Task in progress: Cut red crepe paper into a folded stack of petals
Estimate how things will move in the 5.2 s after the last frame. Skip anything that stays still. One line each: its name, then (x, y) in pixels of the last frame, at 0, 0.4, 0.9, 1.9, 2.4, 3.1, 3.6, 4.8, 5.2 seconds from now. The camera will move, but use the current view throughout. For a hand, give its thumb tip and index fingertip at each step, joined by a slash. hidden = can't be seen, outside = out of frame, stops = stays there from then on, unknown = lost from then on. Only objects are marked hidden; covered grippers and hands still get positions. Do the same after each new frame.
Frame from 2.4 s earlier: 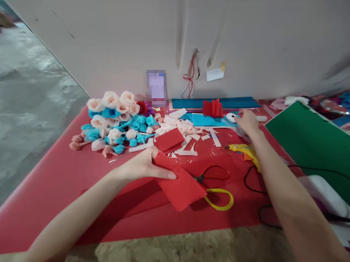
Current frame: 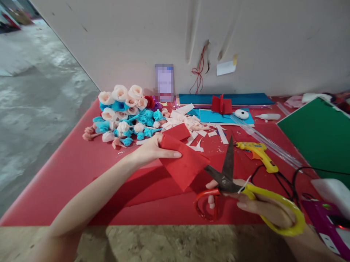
folded red crepe paper stack: (183, 161) (184, 173) (183, 172) (183, 170) (183, 174) (184, 175) (185, 175) (185, 180) (183, 182)
scissors with yellow and red handles: (229, 185) (224, 190) (220, 190) (217, 192) (218, 192) (219, 193) (220, 191) hidden (220, 196)
left hand: (181, 156)/(181, 152) (182, 171)/(186, 168) (180, 171)/(185, 169) (182, 169)/(185, 165) (182, 171)/(187, 168) (184, 176)/(187, 172) (186, 175)/(190, 172) (189, 183)/(195, 181) (185, 187)/(194, 182)
right hand: (235, 202)/(213, 185) (229, 204)/(206, 192) (217, 205)/(212, 207) (225, 208)/(200, 196) unknown

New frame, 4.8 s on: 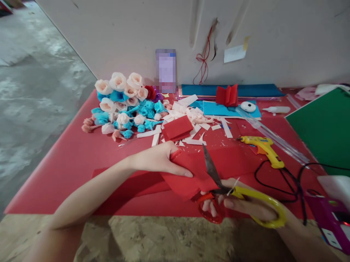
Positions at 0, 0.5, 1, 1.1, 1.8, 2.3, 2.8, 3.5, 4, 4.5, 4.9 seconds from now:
folded red crepe paper stack: (188, 175) (185, 177) (188, 175) (188, 175) (187, 171) (187, 173) (187, 174) (188, 165) (188, 165) (189, 159) (191, 148)
scissors with yellow and red handles: hidden (224, 192) (223, 189) (223, 189) (223, 190) (220, 189) (220, 181) (215, 177) stops
small red crepe paper strip: hidden hidden hidden hidden (206, 181) (205, 184) (205, 184) (209, 160) (210, 151) (208, 114) (208, 114)
left hand: (192, 178)/(198, 175) (188, 182)/(197, 176) (191, 179)/(199, 175) (191, 177)/(200, 171) (191, 173)/(195, 170) (190, 177)/(199, 172) (192, 176)/(198, 173) (194, 159)/(193, 156) (195, 165)/(195, 157) (194, 151)/(194, 148) (192, 159)/(196, 161)

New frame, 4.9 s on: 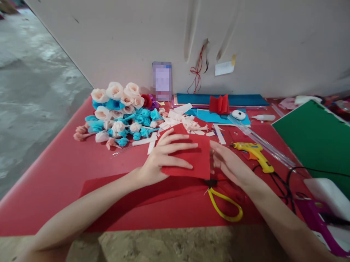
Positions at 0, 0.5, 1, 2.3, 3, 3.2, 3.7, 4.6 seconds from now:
folded red crepe paper stack: (187, 156) (196, 159) (194, 159) (198, 170) (193, 157) (192, 156) (173, 131) (178, 139)
scissors with yellow and red handles: (211, 185) (211, 185) (211, 185) (211, 185) (211, 185) (211, 183) (227, 176) (209, 174)
left hand: (188, 167)/(192, 169) (183, 148)/(187, 136) (194, 165)/(190, 167) (197, 170)/(200, 165) (196, 161)/(193, 170) (195, 161)/(193, 167) (176, 137)/(175, 140) (182, 146)/(176, 152)
right hand: (208, 143)/(198, 144) (215, 161)/(216, 163) (209, 163)/(209, 163) (206, 163)/(204, 169) (217, 183)/(209, 171) (225, 196)/(212, 177) (224, 187)/(217, 174) (200, 176)/(197, 176)

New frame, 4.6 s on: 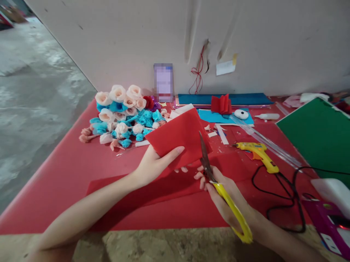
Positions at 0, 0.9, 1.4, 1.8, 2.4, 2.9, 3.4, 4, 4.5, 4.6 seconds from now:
folded red crepe paper stack: (179, 140) (178, 140) (180, 143) (182, 151) (184, 154) (185, 155) (186, 160) (184, 156) (186, 159) (189, 164)
scissors with yellow and red handles: (210, 175) (209, 176) (206, 175) (207, 175) (208, 177) (209, 177) (209, 177) (213, 169) (228, 154) (229, 154)
left hand: (184, 147)/(178, 152) (184, 146)/(180, 162) (188, 151)/(186, 162) (192, 159)/(189, 172) (190, 159)/(189, 170) (192, 162)/(190, 169) (191, 164)/(191, 160) (192, 161)/(188, 167) (192, 163)/(192, 156) (195, 169)/(197, 160)
right hand: (202, 177)/(200, 176) (203, 181)/(202, 179) (203, 184)/(197, 178) (203, 179)/(200, 179) (200, 185)/(197, 181) (202, 181)/(197, 182) (201, 183)/(202, 184) (204, 174)/(206, 176) (209, 168)/(211, 160) (207, 169)/(211, 160)

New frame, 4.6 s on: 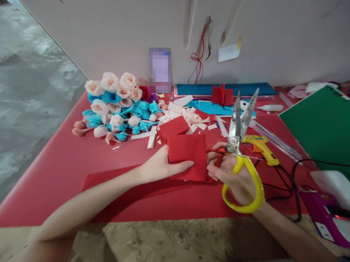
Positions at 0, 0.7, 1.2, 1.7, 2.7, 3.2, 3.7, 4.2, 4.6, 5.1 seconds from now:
folded red crepe paper stack: (187, 157) (190, 159) (171, 140) (177, 141) (178, 138) (178, 132) (178, 135) (180, 141) (181, 136) (180, 124)
scissors with yellow and red handles: (234, 146) (240, 152) (209, 163) (203, 169) (207, 170) (206, 169) (206, 169) (210, 168) (213, 167) (213, 162)
left hand: (193, 162)/(196, 153) (202, 178)/(211, 178) (184, 151)/(188, 158) (188, 154)/(190, 160) (190, 154)/(188, 158) (187, 151)/(186, 156) (186, 154)/(188, 152) (191, 160)/(192, 158) (187, 157)/(184, 159) (175, 143)/(175, 138)
right hand: (207, 162)/(210, 153) (207, 164)/(215, 152) (197, 174)/(193, 163) (195, 175)/(190, 169) (198, 174)/(194, 175) (195, 179)/(192, 172) (196, 177)/(191, 177) unknown

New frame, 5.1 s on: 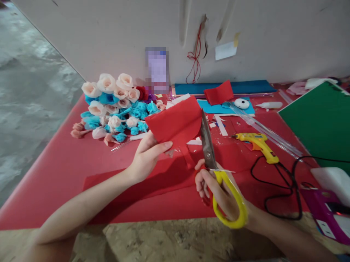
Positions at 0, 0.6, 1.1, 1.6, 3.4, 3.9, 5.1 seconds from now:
folded red crepe paper stack: (176, 124) (181, 129) (183, 133) (178, 129) (184, 142) (178, 134) (181, 138)
scissors with yellow and red handles: (211, 162) (209, 162) (212, 159) (216, 161) (221, 140) (207, 161) (209, 164)
left hand: (172, 143)/(171, 138) (170, 143)/(173, 138) (175, 147)/(179, 143) (168, 142)/(170, 135) (187, 147)/(187, 161) (181, 140)/(178, 154) (184, 150)/(188, 164)
right hand: (199, 169)/(196, 171) (198, 182)/(196, 165) (204, 165)/(197, 169) (204, 166)/(202, 170) (210, 158)/(205, 151) (204, 168)/(196, 169) (201, 169)/(199, 179)

